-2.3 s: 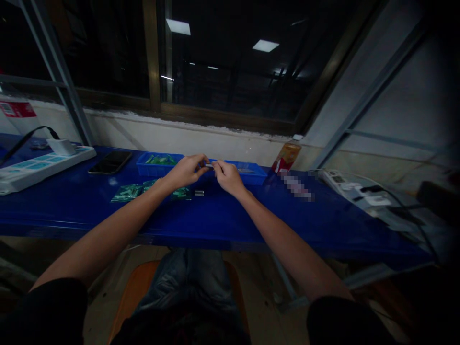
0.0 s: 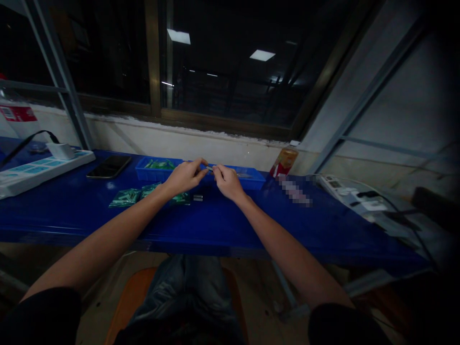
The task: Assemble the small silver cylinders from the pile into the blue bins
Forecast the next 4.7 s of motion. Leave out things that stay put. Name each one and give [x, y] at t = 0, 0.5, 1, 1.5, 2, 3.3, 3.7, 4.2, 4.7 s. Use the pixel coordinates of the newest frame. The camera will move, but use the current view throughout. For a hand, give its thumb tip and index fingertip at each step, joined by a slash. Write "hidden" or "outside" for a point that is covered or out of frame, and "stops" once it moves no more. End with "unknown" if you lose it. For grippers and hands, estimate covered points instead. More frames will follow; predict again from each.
small silver cylinder: [198, 196] [198, 196] [198, 196] [198, 196] [198, 196] [206, 173] [211, 171] stops
right hand: [213, 167]/[214, 177] [209, 173]/[208, 167] [209, 171]/[208, 169] [215, 166]/[212, 174] [212, 169]/[212, 168] [209, 178]/[206, 173] [209, 174]/[210, 177] [211, 171]/[210, 171] [212, 170]/[211, 177]

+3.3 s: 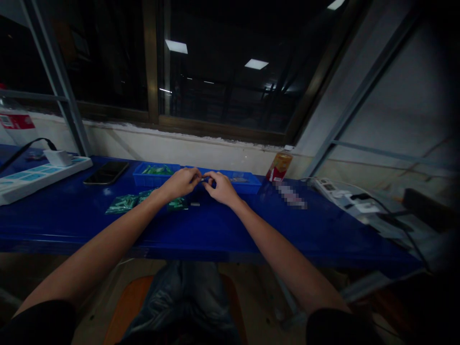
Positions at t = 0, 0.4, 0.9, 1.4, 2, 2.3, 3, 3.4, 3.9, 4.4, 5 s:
left hand: [200, 180]/[202, 179] [203, 178]/[206, 176] [204, 178]/[203, 178] [205, 178]/[205, 175] [204, 174]/[201, 178] [206, 178]/[207, 172] [205, 177]/[206, 174] [204, 174]/[202, 177] [206, 178]/[207, 172] [203, 172]/[199, 181] [198, 203]/[198, 202]
right hand: [206, 183]/[203, 179] [206, 180]/[207, 183] [208, 176]/[207, 176] [209, 175]/[208, 182] [207, 178]/[206, 175] [209, 174]/[211, 183] [209, 174]/[209, 182] [207, 177]/[207, 172] [211, 171]/[211, 181] [207, 176]/[206, 176] [214, 176]/[216, 178]

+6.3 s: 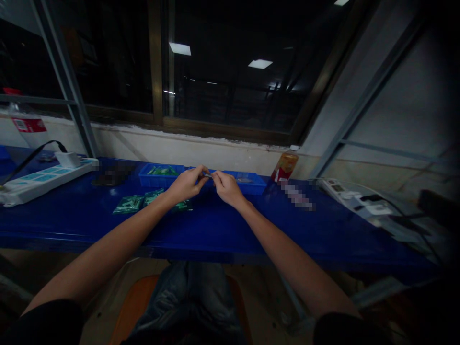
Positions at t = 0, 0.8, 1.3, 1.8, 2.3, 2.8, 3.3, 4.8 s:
right hand: [212, 174]/[212, 183] [210, 177]/[209, 176] [208, 178]/[209, 173] [211, 176]/[209, 177] stops

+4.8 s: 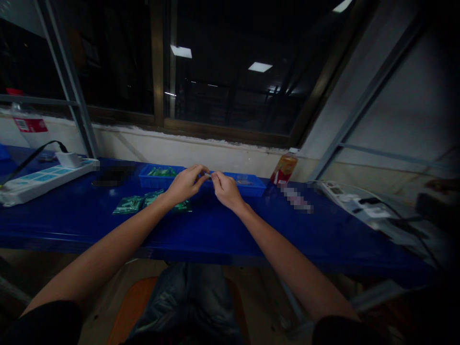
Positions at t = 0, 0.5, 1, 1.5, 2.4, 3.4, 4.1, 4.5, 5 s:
small green plastic bag: [183, 206] [183, 206] [183, 206] [183, 206] [199, 197] [207, 176] [202, 174] [210, 176] [203, 175]
left hand: [207, 177]/[208, 174] [207, 177]/[207, 175] [205, 173]/[204, 178] [196, 192]/[194, 194] [200, 182]/[207, 180] [202, 172]/[201, 175] [200, 172]/[199, 178] [206, 185]/[210, 178] [199, 165]/[201, 177]
right hand: [211, 176]/[209, 179] [212, 176]/[210, 178] [208, 180]/[209, 170] [215, 174]/[215, 178] [219, 175]/[218, 172] [210, 178]/[211, 170] [211, 183]/[204, 175] [212, 173]/[205, 177] [209, 179]/[201, 173]

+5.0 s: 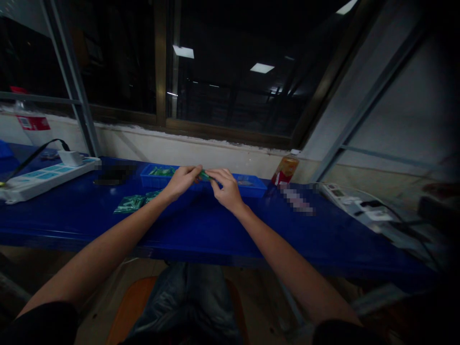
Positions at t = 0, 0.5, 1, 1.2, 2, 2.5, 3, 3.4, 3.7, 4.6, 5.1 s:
small green plastic bag: [205, 175] [211, 176] [203, 176] [202, 174] [196, 172] [147, 156] hidden hidden hidden hidden hidden
small green plastic bag: [152, 196] [152, 196] [152, 196] [152, 196] [152, 196] [152, 196] [152, 196] [154, 199] [191, 175] [205, 171] [194, 169]
left hand: [201, 165]/[203, 177] [207, 180]/[210, 177] [199, 164]/[201, 174] [200, 168]/[200, 170] [193, 165]/[192, 170] [147, 155]/[144, 154] [155, 167]/[150, 167] [161, 159]/[157, 159] [175, 155]/[176, 161] [203, 178]/[202, 180] [188, 164]/[188, 170]
right hand: [211, 179]/[203, 173] [215, 170]/[207, 180] [216, 181]/[203, 172] [213, 180]/[204, 175] [208, 184]/[200, 173] [208, 183]/[208, 184] [193, 192]/[189, 184] [154, 197]/[161, 177] [190, 179]/[189, 172] [205, 168]/[201, 177] [204, 177]/[194, 171]

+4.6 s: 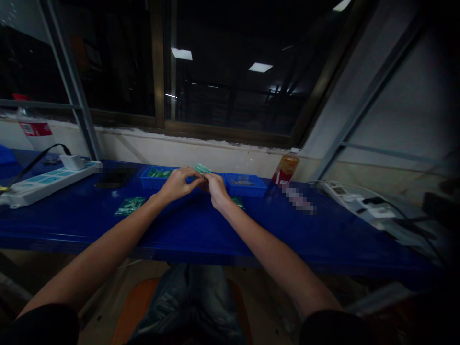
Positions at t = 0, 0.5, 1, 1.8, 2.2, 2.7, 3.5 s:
small green plastic bag: [203, 172] [191, 170] [202, 172] [205, 175] [189, 172] [201, 176] [191, 175]
left hand: [202, 179]/[201, 180] [187, 165]/[188, 171] [199, 177]/[199, 181] [203, 182]/[205, 174] [191, 165]/[192, 176] [202, 182]/[204, 173] [193, 172]/[192, 179]
right hand: [204, 169]/[201, 178] [203, 178]/[193, 172] [205, 170]/[201, 180] [207, 169]/[203, 176] [193, 180]/[188, 174] [205, 169]/[200, 176] [192, 184]/[192, 183]

